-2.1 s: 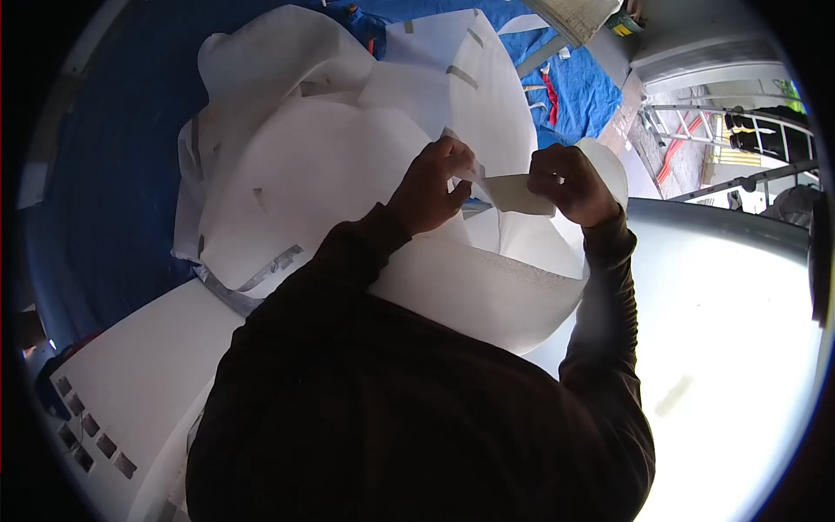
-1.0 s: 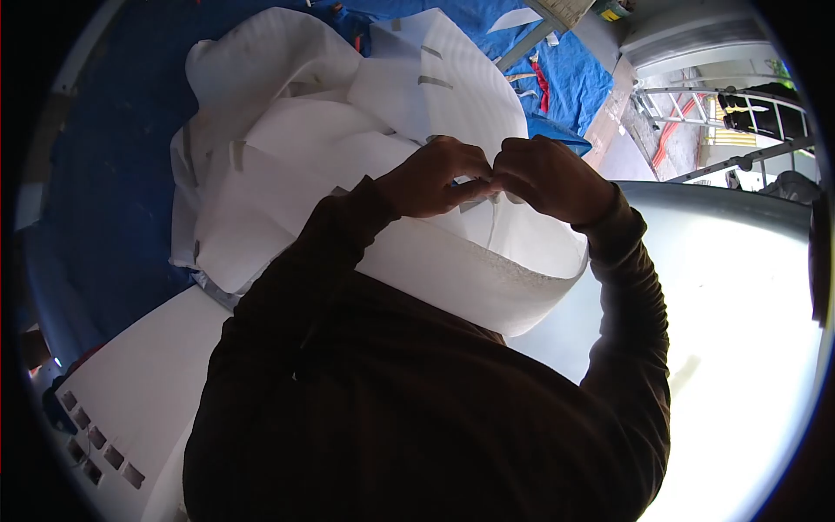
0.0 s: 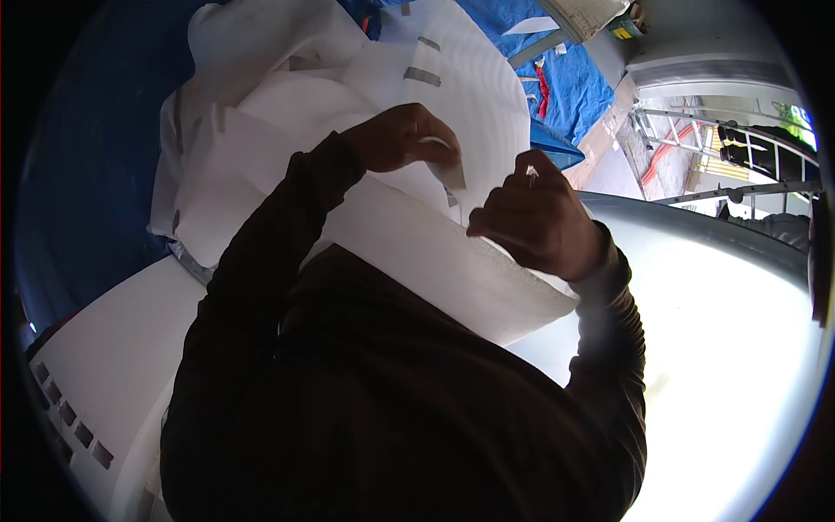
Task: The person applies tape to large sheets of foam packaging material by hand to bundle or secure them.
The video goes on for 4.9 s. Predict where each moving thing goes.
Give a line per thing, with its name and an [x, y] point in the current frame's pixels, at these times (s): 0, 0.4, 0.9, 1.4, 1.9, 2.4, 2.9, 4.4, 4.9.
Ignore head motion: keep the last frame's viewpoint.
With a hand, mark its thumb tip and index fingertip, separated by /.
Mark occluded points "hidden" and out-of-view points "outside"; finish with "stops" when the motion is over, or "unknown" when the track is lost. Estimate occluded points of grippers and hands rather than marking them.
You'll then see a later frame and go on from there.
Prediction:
white foam sheet with short tape patches: [476, 157] [458, 170] [459, 207] [456, 214] [454, 226] [463, 154] [430, 187] [316, 75] [239, 98]
left hand: [449, 175]/[450, 176] [406, 145]/[409, 143] [490, 153]/[488, 156] [463, 172]/[455, 160] [464, 176]/[452, 179] [455, 207]/[447, 202] [272, 75]/[268, 95] unknown
right hand: [481, 229]/[488, 230] [509, 164]/[510, 166] [498, 193]/[469, 132] [469, 176]/[475, 169] [468, 194]/[474, 188] [464, 221]/[472, 215] [479, 208]/[479, 206] [364, 114]/[485, 30] outside

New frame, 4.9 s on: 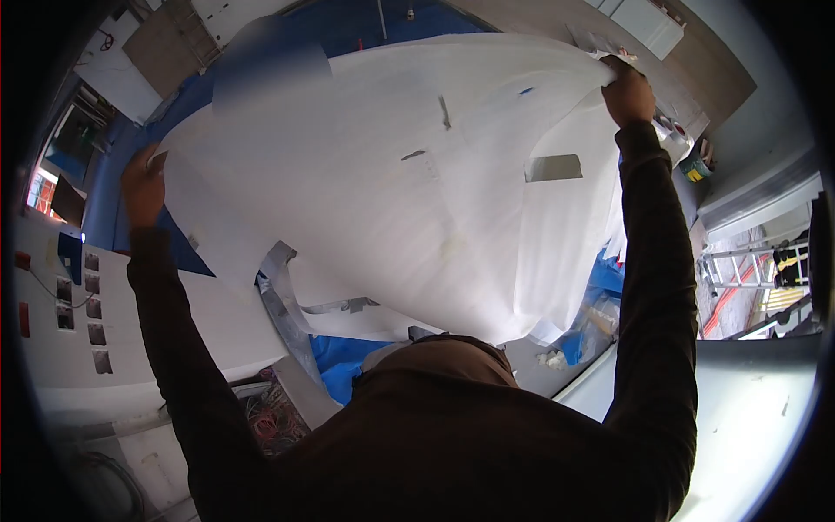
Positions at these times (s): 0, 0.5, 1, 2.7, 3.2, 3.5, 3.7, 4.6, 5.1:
white foam sheet with short tape patches: [431, 183] [402, 171] [374, 161] hidden hidden hidden [445, 216] [553, 141] [506, 154]
white foam sheet with long tape seam: hidden hidden hidden hidden hidden hidden [312, 174] [320, 168] [383, 230]

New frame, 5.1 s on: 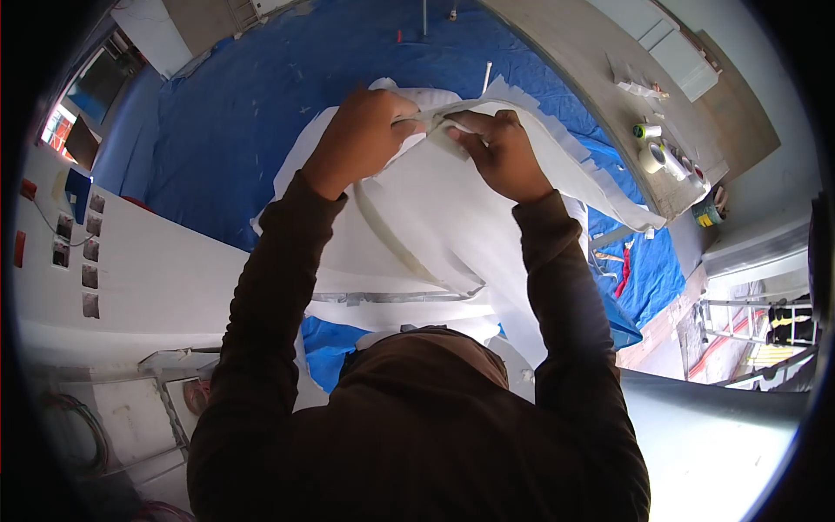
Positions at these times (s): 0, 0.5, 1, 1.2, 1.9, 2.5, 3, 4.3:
white foam sheet with short tape patches: [541, 163] [538, 253] [554, 229] [558, 239] [557, 237] [554, 223] [555, 219] [440, 218]
white foam sheet with long tape seam: [411, 215] [424, 229] [417, 247] [424, 250] [438, 248] [434, 251] [435, 245] [345, 207]
left hand: [421, 125]/[412, 118] [402, 164]/[391, 160] [442, 183]/[449, 179] [459, 189]/[458, 186] [475, 228]/[493, 214] [464, 240]/[459, 231] [450, 232]/[446, 220] [500, 293]/[500, 287]
right hand: [457, 132]/[451, 120] [507, 183]/[503, 170] [482, 206]/[486, 207] [457, 234]/[475, 217] [499, 240]/[498, 240] [508, 254]/[503, 248] [525, 257]/[522, 254] [504, 292]/[497, 275]

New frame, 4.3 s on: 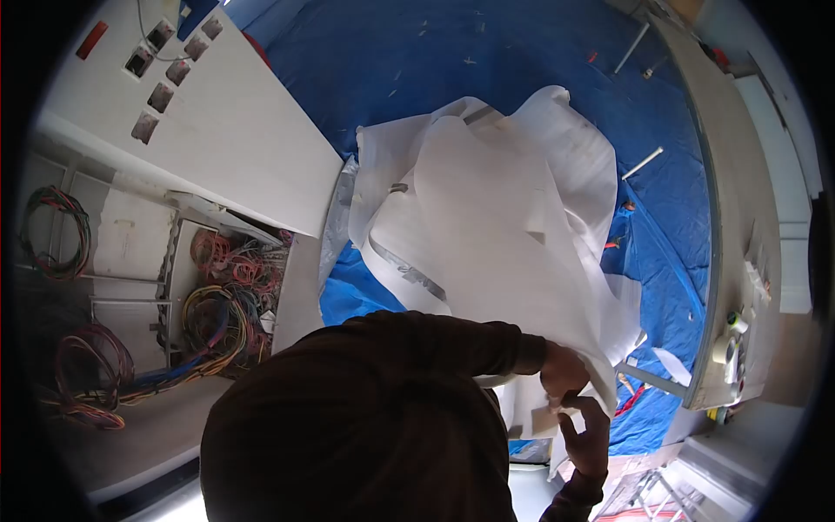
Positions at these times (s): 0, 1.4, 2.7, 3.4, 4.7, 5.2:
white foam sheet with short tape patches: [561, 307] [614, 375] [630, 451] [602, 426] [601, 426] [663, 475]
white foam sheet with long tape seam: [483, 222] [555, 308] [603, 429] [563, 387] [655, 316] [687, 357]
left hand: [555, 408]/[558, 400] [555, 402]/[552, 397] [586, 326]/[585, 327] [572, 365]/[576, 359] unknown
right hand: [562, 419]/[570, 404] [563, 400]/[562, 400] [639, 492]/[640, 483] [536, 498]/[541, 495] [530, 446]/[539, 434] [696, 510]/[697, 502]

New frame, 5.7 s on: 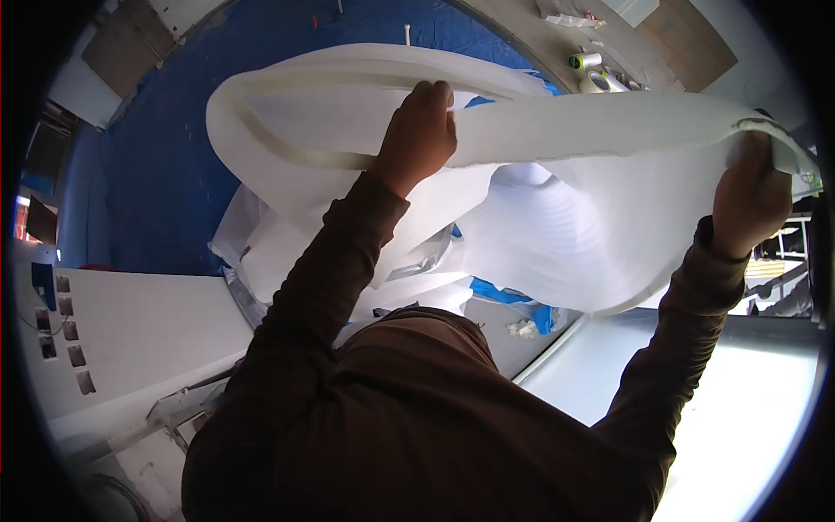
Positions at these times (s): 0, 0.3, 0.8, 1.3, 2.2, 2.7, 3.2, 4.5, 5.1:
white foam sheet with short tape patches: [600, 196] [588, 210] [502, 216] [477, 212] [466, 219] [470, 215] [465, 213] [478, 265] [478, 279]
white foam sheet with long tape seam: [333, 144] [365, 171] [334, 190] [325, 207] [327, 228] [332, 228] [335, 224] [343, 220] [343, 225]
left hand: [464, 124]/[451, 109] [437, 212]/[426, 196] [389, 227]/[387, 221] [376, 235]/[382, 226] [393, 257]/[392, 257] [406, 258]/[412, 246] [441, 273]/[408, 242] [410, 267]/[408, 266] [407, 267]/[407, 258]
right hand: [756, 123]/[754, 108] [721, 140]/[728, 151] [596, 187]/[608, 164] [416, 242]/[418, 242] [422, 251]/[421, 251] [425, 254]/[425, 253] [432, 232]/[430, 238] [437, 235]/[439, 238] [435, 247]/[434, 235]

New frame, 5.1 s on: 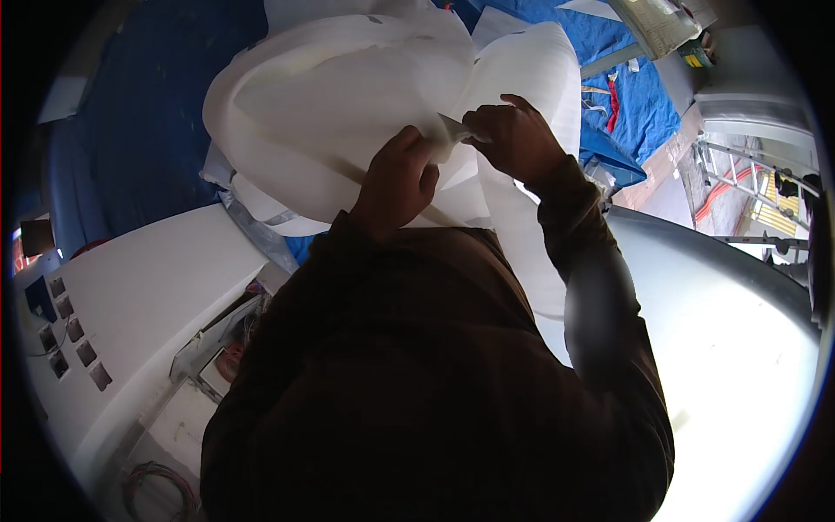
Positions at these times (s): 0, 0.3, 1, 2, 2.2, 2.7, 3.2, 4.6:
white foam sheet with short tape patches: [528, 183] [530, 193] [505, 123] [630, 142] [621, 162] [589, 141] [626, 59] [626, 59]
white foam sheet with long tape seam: [339, 117] [335, 117] [326, 144] [268, 151] [234, 152] [169, 156] [130, 3] [343, 93]
left hand: [433, 165]/[433, 154] [465, 145]/[461, 115] [444, 174]/[441, 176] [105, 203]/[96, 200] [53, 213]/[52, 207] unknown
right hand: [469, 139]/[467, 123] [474, 168]/[473, 150] [471, 198]/[474, 193] [783, 261]/[779, 253] [782, 275]/[776, 266] [750, 185]/[759, 163] [394, 31]/outside [436, 89]/[444, 62]

